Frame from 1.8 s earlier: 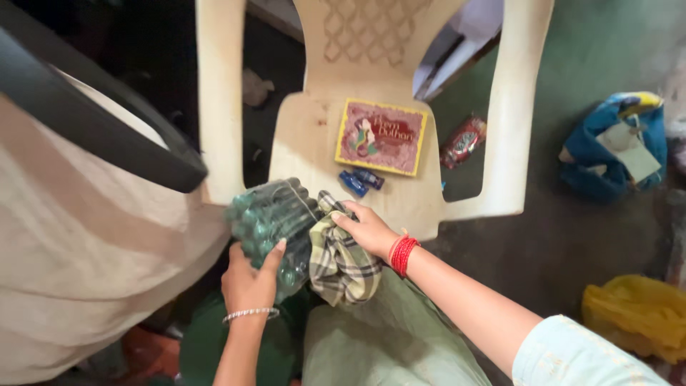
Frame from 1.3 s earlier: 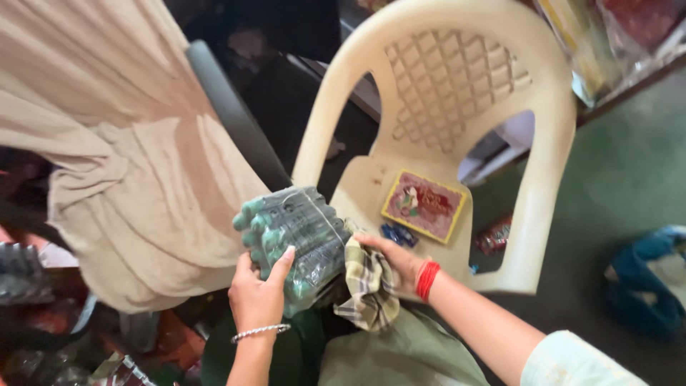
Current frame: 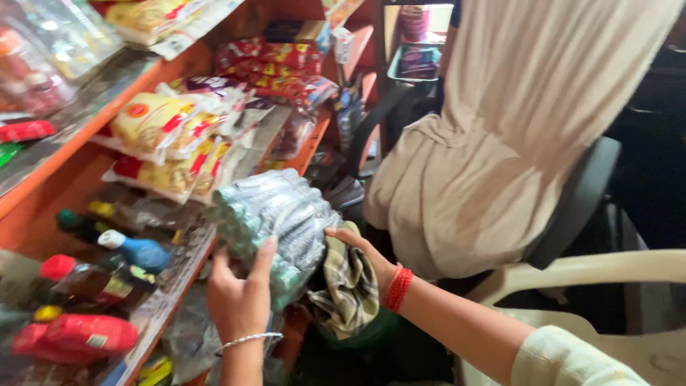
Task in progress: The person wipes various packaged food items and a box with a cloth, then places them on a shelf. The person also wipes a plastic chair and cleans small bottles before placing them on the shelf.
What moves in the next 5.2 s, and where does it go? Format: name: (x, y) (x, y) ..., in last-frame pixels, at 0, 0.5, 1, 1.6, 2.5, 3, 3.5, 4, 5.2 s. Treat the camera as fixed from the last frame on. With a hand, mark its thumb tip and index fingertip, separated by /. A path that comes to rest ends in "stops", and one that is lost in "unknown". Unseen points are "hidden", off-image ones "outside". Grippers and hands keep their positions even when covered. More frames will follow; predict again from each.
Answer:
shrink-wrapped pack of green-capped bottles: (274, 229) (125, 278) (36, 368) outside outside outside outside outside outside
green checked cloth: (346, 284) (259, 310) (244, 325) outside outside outside outside outside outside
left hand: (271, 240)/(243, 237) (142, 290)/(108, 301) (154, 333)/outside outside outside outside outside outside outside
right hand: (328, 230)/(308, 243) (228, 256)/(207, 278) (179, 293)/(178, 331) outside outside outside outside outside outside

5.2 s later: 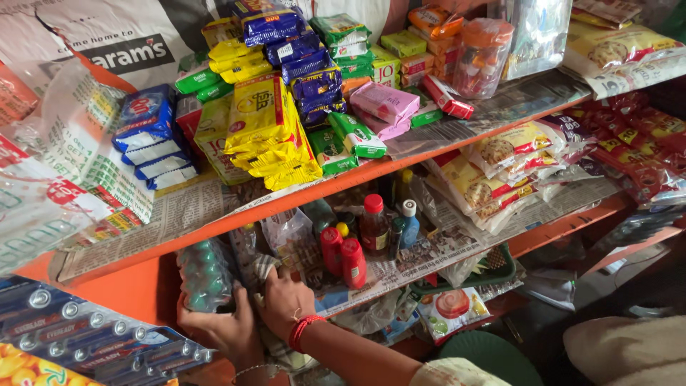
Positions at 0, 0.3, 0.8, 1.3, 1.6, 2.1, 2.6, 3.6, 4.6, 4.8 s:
green checked cloth: (264, 281) (265, 283) (297, 294) (333, 288) (381, 291) (483, 285) (634, 331) outside outside outside
left hand: (242, 283)/(187, 292) (246, 285)/(185, 308) (279, 309)/(226, 323) (324, 306)/(282, 301) (368, 305)/(327, 292) (471, 294)/(431, 271) (608, 338)/(578, 293) outside outside outside
right hand: (253, 298)/(272, 275) (252, 296)/(273, 277) (286, 314)/(302, 290) (323, 313)/(333, 285) (368, 316)/(377, 287) (465, 304)/(482, 281) (605, 340)/(631, 325) outside outside outside

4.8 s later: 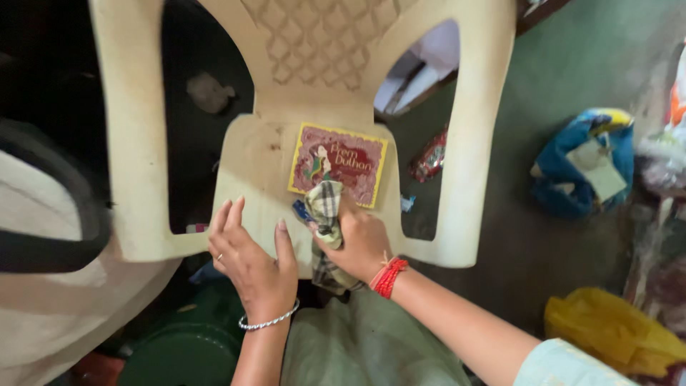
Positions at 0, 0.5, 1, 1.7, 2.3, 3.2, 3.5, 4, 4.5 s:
green checked cloth: (326, 220) (329, 180) (338, 149) (351, 148) (341, 149) (332, 148) (310, 160) (314, 147) (335, 143)
left hand: (282, 226)/(237, 200) (299, 201)/(281, 171) (296, 180)/(280, 171) (298, 189)/(289, 182) stops
right hand: (312, 227)/(324, 198) (312, 190)/(331, 168) (333, 183)/(341, 154) (354, 181)/(349, 156) (348, 189)/(343, 163) (340, 182)/(333, 156) (334, 198)/(320, 174) (328, 185)/(317, 160) (344, 179)/(339, 151)

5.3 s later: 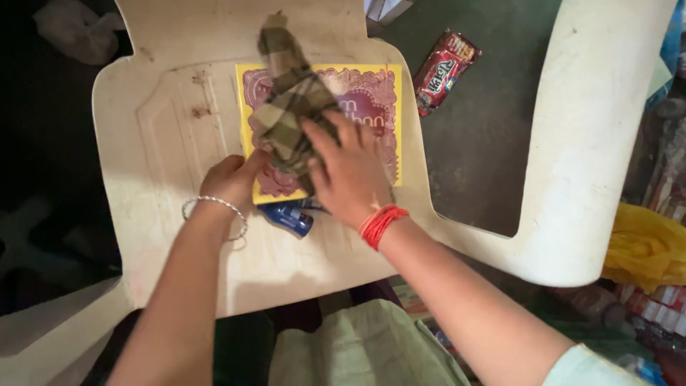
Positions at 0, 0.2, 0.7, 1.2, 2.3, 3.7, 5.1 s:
green checked cloth: (294, 109) (265, 121) (208, 149) (372, 175) (300, 158) (279, 135) (414, 384)
yellow and maroon Prem Dulhan box: (319, 131) (322, 144) (160, 186) (274, 199) (247, 210) (269, 230) outside
left hand: (262, 156)/(261, 174) (253, 174)/(261, 177) (114, 191)/(165, 176) (170, 185)/(214, 188) (181, 212)/(223, 206) (208, 219)/(239, 214) outside
right hand: (313, 166)/(306, 123) (278, 191)/(279, 144) (267, 239)/(257, 171) (346, 149)/(348, 127) (328, 241)/(302, 181) (285, 217)/(280, 164) outside/(344, 298)

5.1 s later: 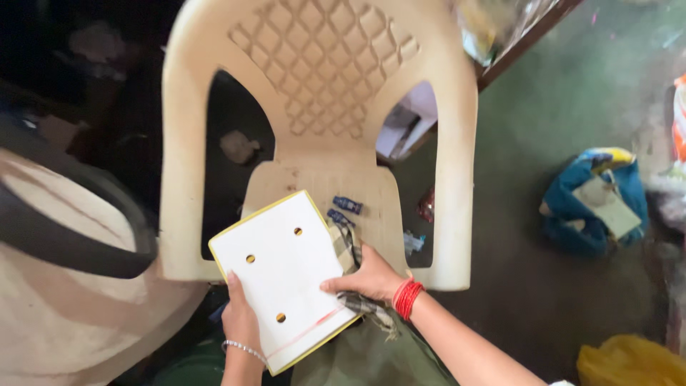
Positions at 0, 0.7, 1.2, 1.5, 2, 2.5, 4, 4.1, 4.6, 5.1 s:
green checked cloth: (354, 268) outside outside outside outside outside outside outside outside hidden
yellow and maroon Prem Dulhan box: (287, 279) outside outside outside outside outside outside outside hidden hidden
left hand: (229, 273)/(251, 286) outside outside outside outside outside outside outside outside outside
right hand: (325, 284)/(337, 241) outside outside outside outside outside outside outside unknown

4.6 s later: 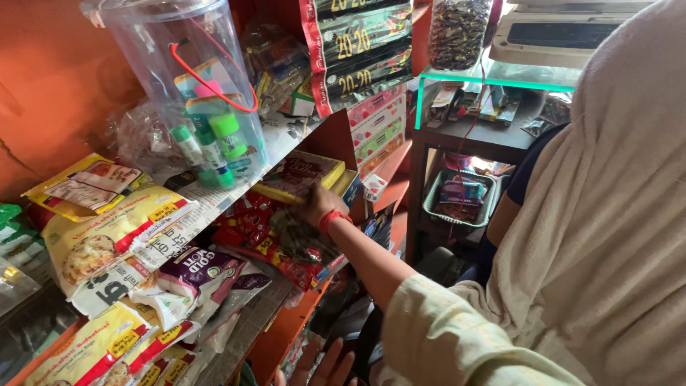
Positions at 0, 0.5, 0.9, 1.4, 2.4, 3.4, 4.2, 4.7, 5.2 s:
green checked cloth: (298, 234) (316, 254) (320, 332) outside outside outside outside outside outside
left hand: (275, 367)/(313, 342) (281, 356)/(324, 331) (266, 375)/(315, 351) outside outside outside outside outside outside
right hand: (293, 205)/(312, 197) (309, 237)/(316, 216) (313, 318)/(322, 290) outside outside unknown

